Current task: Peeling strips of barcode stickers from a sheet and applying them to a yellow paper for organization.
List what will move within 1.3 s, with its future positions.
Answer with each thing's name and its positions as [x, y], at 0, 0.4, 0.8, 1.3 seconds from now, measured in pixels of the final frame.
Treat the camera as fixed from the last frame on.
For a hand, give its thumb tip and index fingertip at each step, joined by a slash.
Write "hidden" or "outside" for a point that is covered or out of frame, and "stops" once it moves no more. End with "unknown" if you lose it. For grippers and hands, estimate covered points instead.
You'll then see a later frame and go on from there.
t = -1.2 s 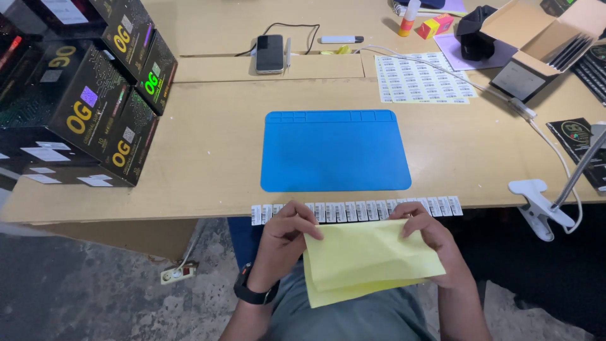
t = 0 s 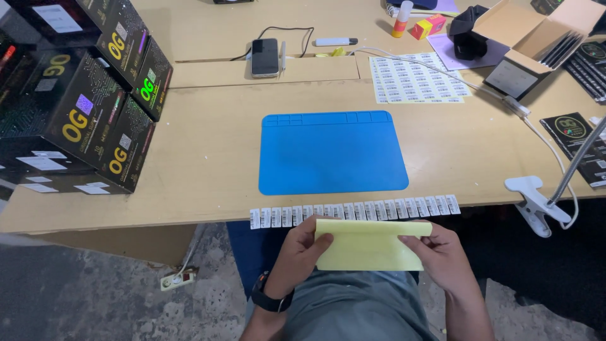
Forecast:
yellow sticker backing paper: [370, 244] [366, 255] [374, 291] [362, 292]
left hand: [330, 233]/[342, 221] [311, 237]/[327, 255] [350, 271]/[348, 295] [351, 293]/[356, 289]
right hand: [404, 238]/[402, 238] [424, 245]/[395, 246] [375, 305]/[369, 310] [370, 300]/[364, 299]

